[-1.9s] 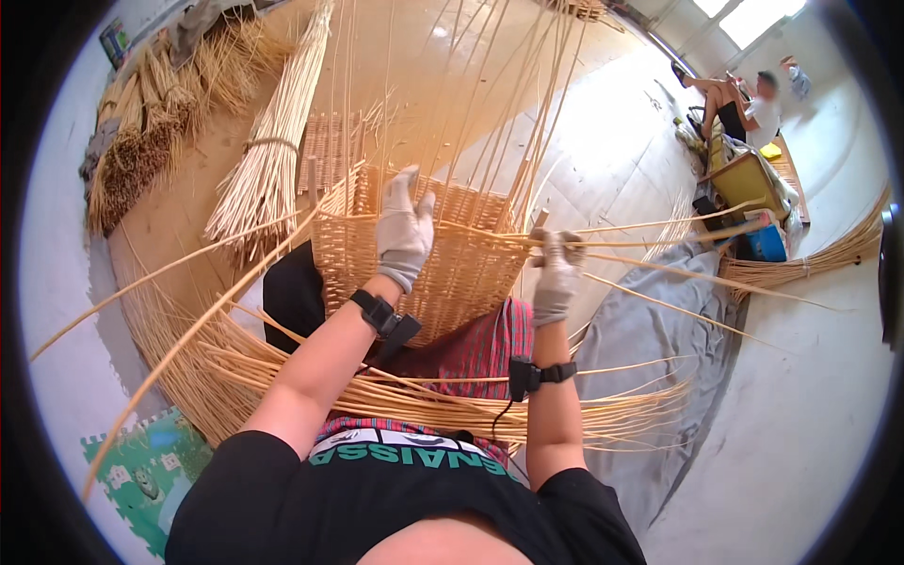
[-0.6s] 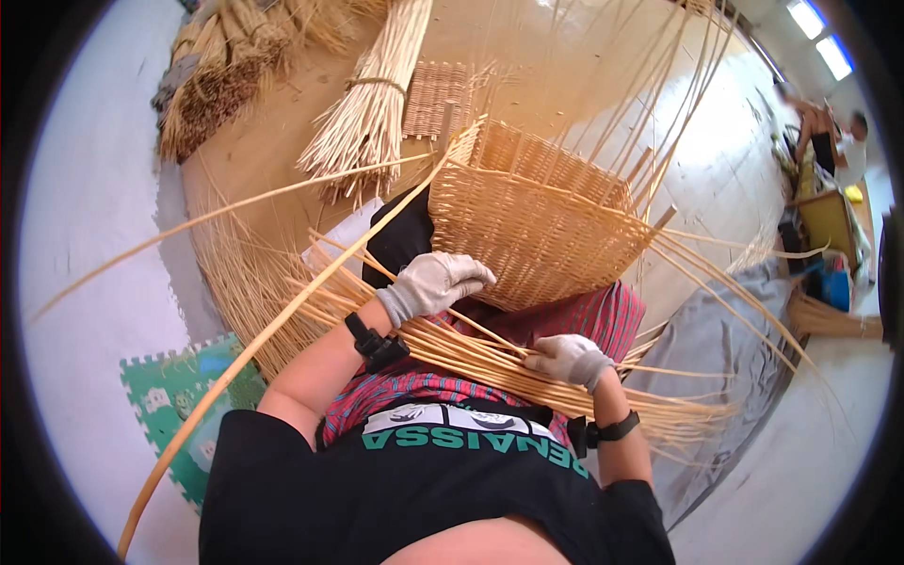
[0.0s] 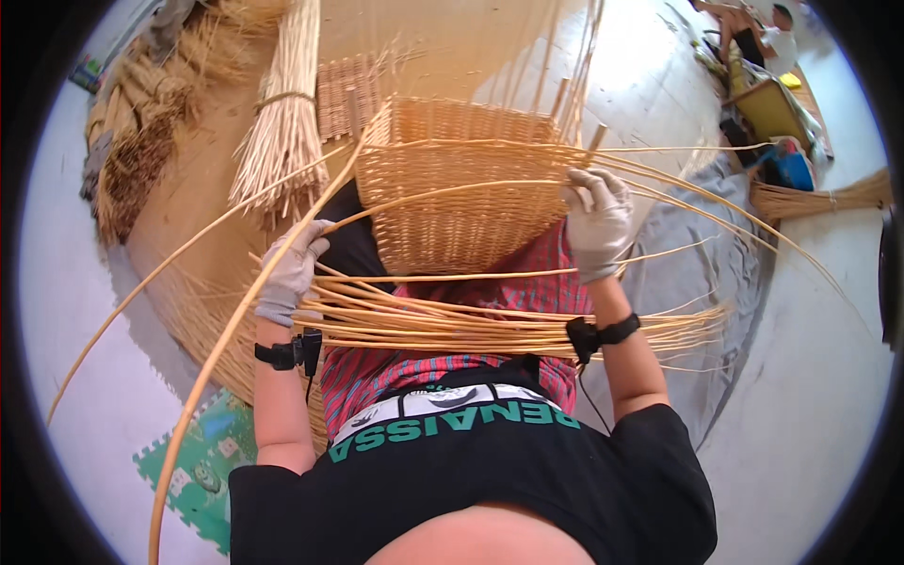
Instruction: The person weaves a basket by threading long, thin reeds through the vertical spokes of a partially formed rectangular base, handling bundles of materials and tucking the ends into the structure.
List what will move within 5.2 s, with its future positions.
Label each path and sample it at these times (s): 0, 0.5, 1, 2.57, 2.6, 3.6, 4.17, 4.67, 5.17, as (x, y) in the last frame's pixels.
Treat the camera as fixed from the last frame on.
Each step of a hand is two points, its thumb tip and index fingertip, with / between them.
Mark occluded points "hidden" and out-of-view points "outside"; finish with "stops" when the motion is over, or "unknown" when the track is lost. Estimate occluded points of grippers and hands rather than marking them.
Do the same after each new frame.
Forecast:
rectangular wicker basket: (466, 191) (466, 191) (466, 191) (456, 156) (455, 157) (454, 165) (456, 171) (469, 176) (459, 181)
long thin reed: (523, 182) (470, 278) (431, 386) (428, 298) (427, 297) (529, 141) (436, 69) (575, 145) (483, 59)
left hand: (316, 245)/(325, 227) (310, 185)/(301, 174) (325, 194)/(334, 178) (351, 161)/(386, 143) (350, 160)/(386, 145) (392, 155)/(383, 136) (383, 137)/(376, 137) (395, 165)/(389, 157) (449, 134)/(438, 153)
right hand: (562, 192)/(566, 185) (368, 256)/(350, 251) (274, 289)/(283, 283) (364, 254)/(346, 239) (364, 254)/(346, 240) (453, 150)/(465, 145) (424, 66)/(440, 26) (526, 137)/(547, 129) (490, 68)/(488, 30)

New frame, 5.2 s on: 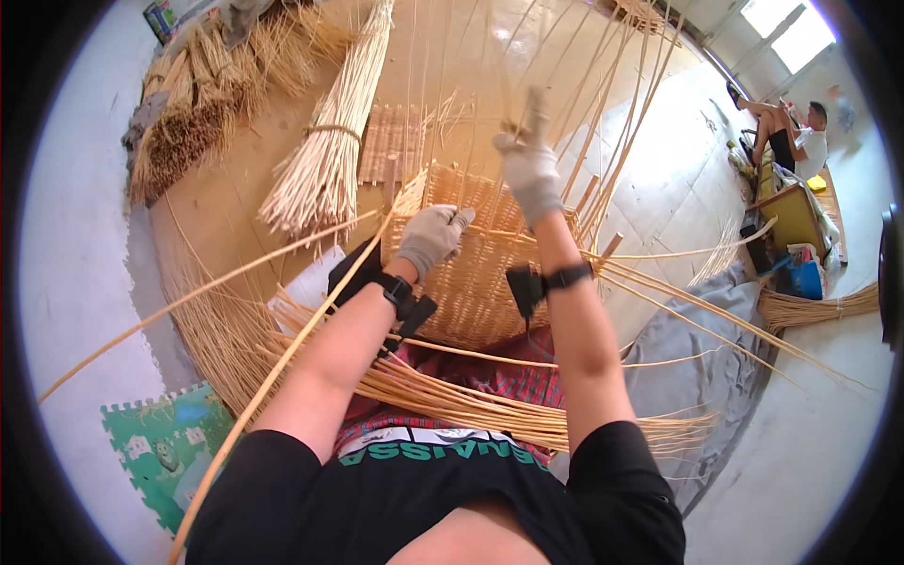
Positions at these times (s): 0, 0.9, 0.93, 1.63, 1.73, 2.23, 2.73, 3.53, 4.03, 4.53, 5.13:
rectangular wicker basket: (473, 261) (481, 263) (484, 264) (496, 265) (482, 261) (498, 263) (500, 265) (489, 255) (550, 293) (501, 291) (493, 287)
long thin reed: (520, 148) (579, 214) (590, 227) (612, 218) (605, 226) (612, 260) hidden hidden hidden hidden hidden
left hand: (474, 215)/(460, 230) (529, 224)/(523, 232) (529, 224)/(523, 232) (589, 236)/(576, 245) (571, 235)/(559, 243) (569, 269)/(607, 234) (527, 208)/(534, 193) (403, 197)/(385, 169) (588, 249)/(600, 207) (576, 345)/(581, 323) (533, 381)/(541, 363)
right hand: (524, 159)/(530, 120) (588, 191)/(600, 168) (597, 210)/(609, 192) (630, 179)/(633, 166) (649, 179)/(661, 167) (675, 255)/(672, 247) (592, 247)/(605, 234) (601, 203)/(616, 204) (588, 293)/(602, 289) (562, 277)/(546, 270) (502, 400)/(512, 392)

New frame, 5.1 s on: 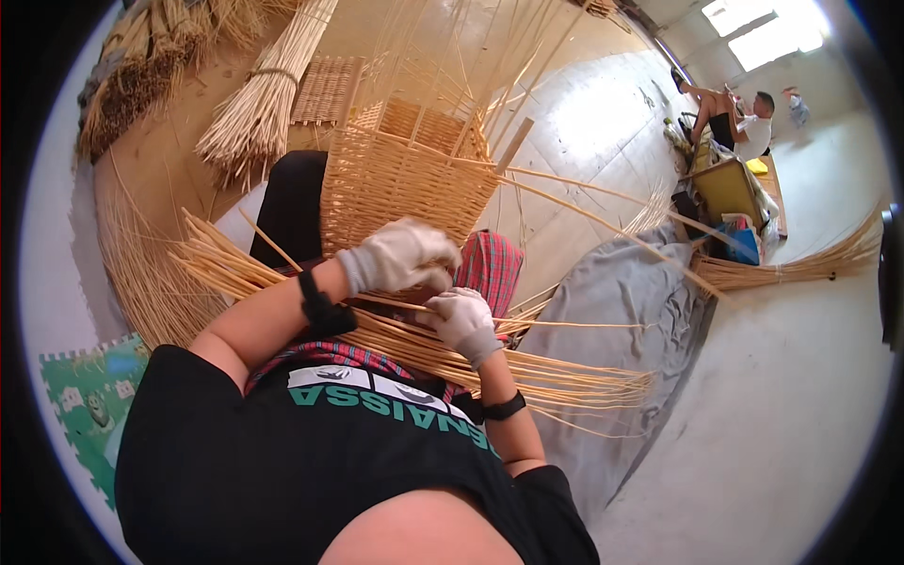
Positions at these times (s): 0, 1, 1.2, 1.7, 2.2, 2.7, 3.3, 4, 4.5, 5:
rectangular wicker basket: (404, 184) (414, 206) (412, 203) (413, 203) (410, 203) (408, 199) (419, 200) (406, 197) stops
long thin reed: (417, 307) (584, 197) (585, 147) (573, 177) (580, 215) (557, 213) (559, 205) (546, 78) (573, 216) (562, 208)
left hand: (446, 281)/(454, 263) (406, 155)/(433, 147) (404, 152)/(433, 137) (424, 162)/(430, 142) (414, 165)/(433, 141) (409, 167)/(433, 143) (424, 159)/(429, 123) (458, 174)/(450, 172) (463, 184)/(460, 167) (490, 200)/(489, 167)
right hand: (419, 316)/(430, 310) (564, 181)/(551, 174) (564, 138)/(549, 138) (569, 159)/(549, 173) (592, 198)/(558, 191) (575, 202)/(540, 193) (618, 209)/(606, 203) (544, 37)/(537, 43) (579, 211)/(571, 213) (584, 218)/(570, 205)

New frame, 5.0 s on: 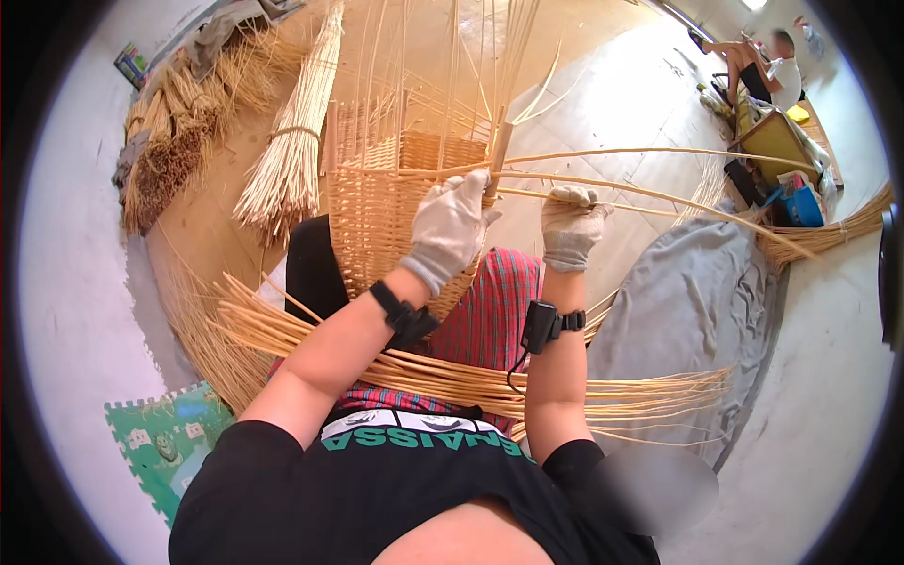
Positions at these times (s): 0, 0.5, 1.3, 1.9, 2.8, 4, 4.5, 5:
long thin reed: (586, 202) (611, 236) (342, 152) hidden hidden hidden hidden hidden
left hand: (495, 211)/(484, 177) (494, 208)/(506, 155) (416, 144)/(420, 161) (565, 156)/(582, 156) (550, 140)/(568, 98) (458, 202)/(468, 160) (443, 207)/(447, 169) (493, 196)/(497, 136)
right hand: (613, 208)/(592, 197) (578, 247)/(546, 228) (449, 195)/(476, 177) (462, 175)/(489, 175) (492, 160)/(507, 155) (574, 151)/(590, 137) (553, 205)/(552, 199) (577, 173)/(594, 172)

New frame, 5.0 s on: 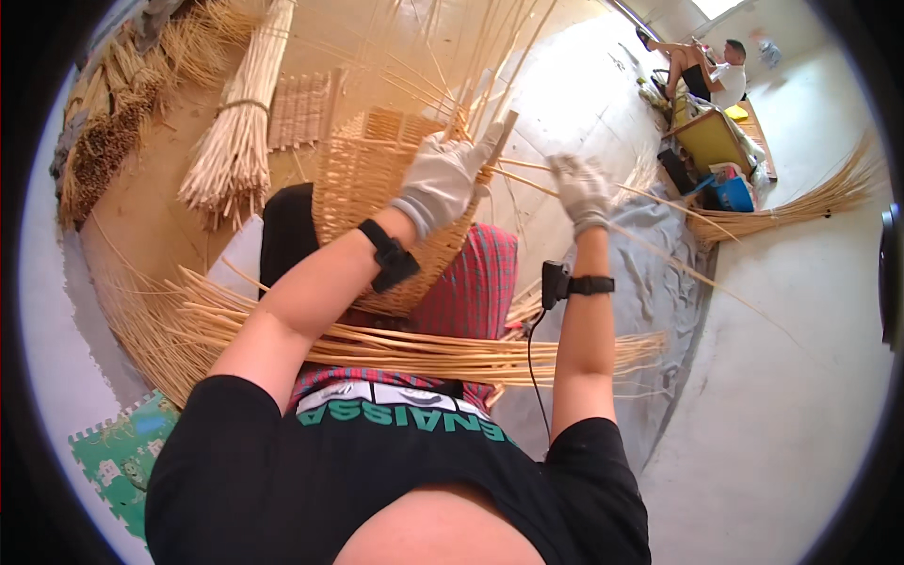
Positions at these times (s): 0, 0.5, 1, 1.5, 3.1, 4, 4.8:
rectangular wicker basket: (393, 212) (393, 210) (404, 211) (400, 209) (395, 189) (387, 194) (388, 204)
long thin reed: hidden hidden hidden hidden (369, 338) (506, 186) (504, 169)
left hand: (482, 178)/(496, 125) (479, 182)/(502, 142) (406, 91)/(407, 102) (397, 263)/(421, 235) (318, 91)/(348, 110) (353, 175)/(336, 155) (370, 151)/(340, 154)
right hand: (550, 161)/(563, 161) (486, 203)/(479, 198) (462, 158)/(499, 149) (485, 154)/(504, 156) (290, 261)/(297, 251) (441, 175)/(450, 164) (427, 179)/(426, 175)

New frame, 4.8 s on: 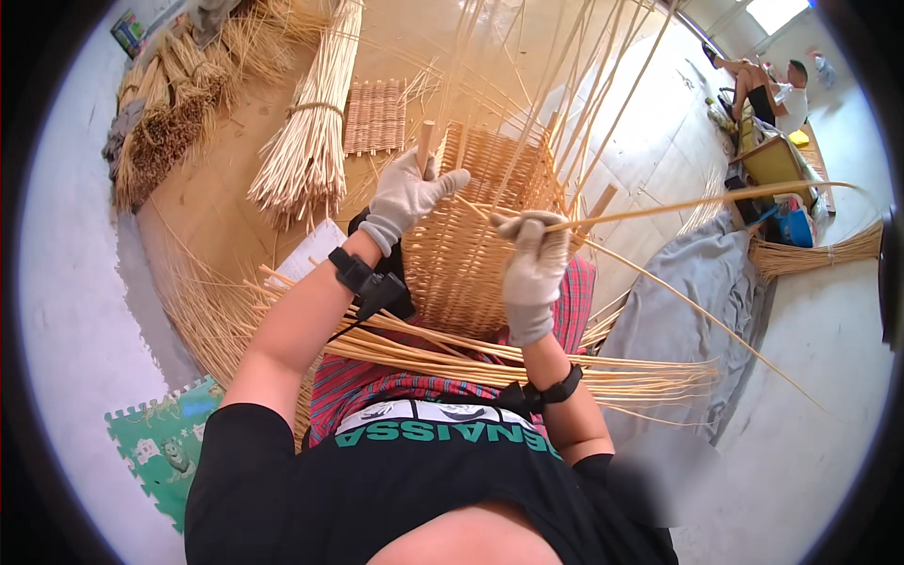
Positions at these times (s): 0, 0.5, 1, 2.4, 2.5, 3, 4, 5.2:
rectangular wicker basket: (483, 233) (485, 237) (483, 242) (484, 221) (482, 225) (475, 233) (492, 255) (482, 239)
long thin reed: (607, 218) (639, 217) (635, 273) hidden hidden hidden hidden hidden
long thin reed: hidden hidden hidden hidden hidden hidden (570, 217) (618, 243)
left hand: (468, 177)/(434, 176) (515, 189)/(496, 197) (520, 196)/(497, 200) (542, 241)/(551, 207) (494, 221)/(505, 182) (498, 207)/(504, 182) (470, 229)/(481, 220) (568, 233)/(562, 233)
right hand: (530, 219)/(529, 214) (608, 201)/(625, 190) (636, 273)/(636, 261) (544, 285)/(564, 259) (543, 280)/(564, 256) (548, 268)/(561, 252) (626, 285)/(630, 276) (648, 227)/(652, 224)

